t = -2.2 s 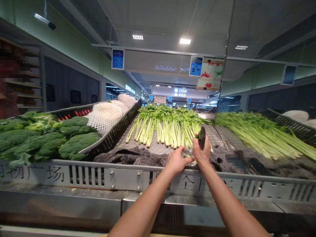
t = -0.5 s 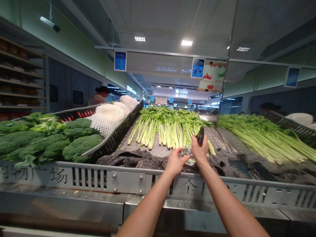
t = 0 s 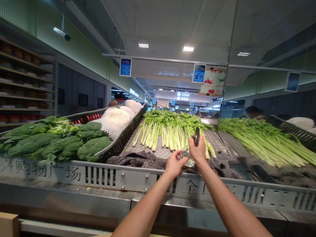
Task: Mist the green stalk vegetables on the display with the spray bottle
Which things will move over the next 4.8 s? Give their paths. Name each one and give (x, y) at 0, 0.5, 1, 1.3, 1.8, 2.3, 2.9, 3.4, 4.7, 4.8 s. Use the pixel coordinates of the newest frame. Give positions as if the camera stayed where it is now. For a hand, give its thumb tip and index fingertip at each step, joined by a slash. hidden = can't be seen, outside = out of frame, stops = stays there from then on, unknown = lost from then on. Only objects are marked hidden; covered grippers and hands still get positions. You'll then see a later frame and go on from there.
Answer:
clear spray bottle with black trigger: (192, 150) (183, 147) (175, 144) (169, 143) (166, 142) (173, 138) (174, 146) (166, 144) (173, 143) (173, 143)
left hand: (187, 158)/(182, 152) (179, 156)/(174, 150) (172, 153)/(166, 148) (167, 152)/(161, 147) (163, 151)/(157, 147) (180, 155)/(193, 157) (176, 159)/(165, 144) (170, 161)/(159, 145) (177, 158)/(164, 141) (178, 158)/(165, 142)
right hand: (191, 138)/(193, 136) (182, 134)/(182, 133) (173, 131)/(173, 131) (168, 130)/(168, 131) (164, 130)/(164, 130) (171, 128)/(172, 125) (174, 135)/(173, 133) (164, 134)/(164, 132) (171, 130)/(171, 130) (172, 130)/(172, 131)

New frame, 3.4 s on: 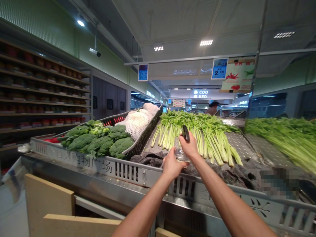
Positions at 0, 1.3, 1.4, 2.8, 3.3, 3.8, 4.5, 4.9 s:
clear spray bottle with black trigger: (183, 147) (190, 147) (191, 146) (213, 159) (218, 160) (227, 160) (242, 166) (247, 167)
left hand: (188, 164)/(176, 147) (195, 162)/(181, 144) (196, 162)/(182, 144) (221, 179)/(203, 157) (227, 181)/(207, 157) (236, 181)/(217, 158) (252, 191)/(231, 165) (256, 193)/(235, 167)
right hand: (181, 137)/(181, 135) (188, 133)/(189, 133) (189, 134)/(190, 134) (211, 145)/(211, 147) (216, 146)/(216, 146) (225, 145)/(225, 145) (239, 151)/(239, 152) (244, 152)/(244, 153)

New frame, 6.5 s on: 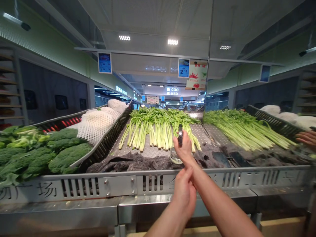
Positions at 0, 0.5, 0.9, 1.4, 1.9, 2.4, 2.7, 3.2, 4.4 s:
clear spray bottle with black trigger: (178, 147) (180, 153) (181, 153) (189, 155) (188, 155) (187, 154) (187, 154) (187, 154) (192, 156)
dark grey towel: (140, 163) (140, 163) (140, 163) (140, 163) (140, 163) (140, 163) (140, 163) (140, 163) (152, 160)
left hand: (194, 167)/(195, 168) (163, 146)/(163, 149) (182, 171)/(177, 159) (190, 172)/(183, 162) (188, 173)/(182, 161) (187, 171)/(182, 161) (187, 171)/(182, 161) (187, 170)/(181, 164) (156, 152)/(156, 150)
right hand: (176, 137)/(179, 131) (178, 142)/(178, 138) (178, 143)/(180, 139) (186, 143)/(186, 140) (184, 144)/(185, 141) (184, 143)/(184, 142) (184, 143)/(184, 142) (183, 143)/(183, 142) (190, 148)/(191, 143)

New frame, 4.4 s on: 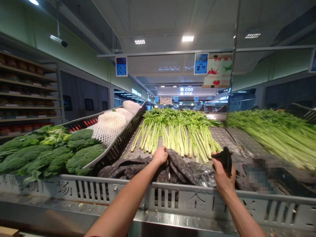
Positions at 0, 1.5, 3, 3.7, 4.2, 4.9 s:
clear spray bottle with black trigger: (217, 169) (214, 169) (212, 170) (199, 159) (220, 165) (213, 164)
dark grey towel: (165, 167) (156, 173) (154, 171) (145, 177) stops
left hand: (170, 158)/(170, 156) (157, 179)/(161, 167) (188, 181)/(197, 173) (201, 180)/(189, 157) (224, 188)/(208, 164) (216, 187)/(204, 164)
right hand: (214, 159)/(215, 152) (210, 159)/(210, 154) (210, 160)/(210, 154) (197, 147)/(197, 142) (218, 151)/(217, 146) (211, 150)/(210, 145)

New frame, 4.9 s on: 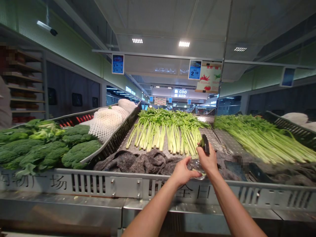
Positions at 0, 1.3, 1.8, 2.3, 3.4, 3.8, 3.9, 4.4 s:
clear spray bottle with black trigger: (200, 159) (182, 155) (169, 156) stops
left hand: (202, 177)/(193, 159) (186, 156)/(182, 144) (175, 153)/(174, 150) (176, 153)/(173, 149) (174, 153)/(174, 147) (174, 152)/(173, 145) stops
right hand: (199, 147)/(199, 143) (177, 147)/(180, 140) (187, 149)/(185, 149) (179, 153)/(173, 154) (175, 153)/(167, 156) (176, 153)/(167, 152) stops

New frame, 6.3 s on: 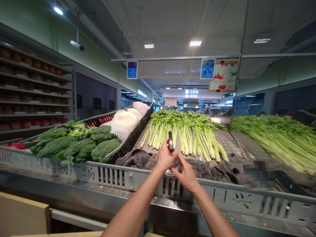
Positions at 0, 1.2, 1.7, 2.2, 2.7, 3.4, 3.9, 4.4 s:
clear spray bottle with black trigger: (170, 155) (169, 150) (166, 144) (171, 145) (182, 143) (192, 146) (198, 150) (205, 151)
left hand: (177, 150)/(172, 142) (173, 146)/(169, 136) (171, 139)/(168, 132) (176, 140)/(172, 131) (187, 139)/(183, 131) (197, 143)/(192, 134) (204, 146)/(199, 136) (212, 146)/(206, 137)
right hand: (172, 168)/(175, 152) (169, 162)/(174, 148) (166, 156)/(172, 142) (172, 157)/(177, 143) (181, 156)/(188, 143) (191, 159)/(197, 146) (198, 162)/(204, 150) (207, 163)/(213, 151)

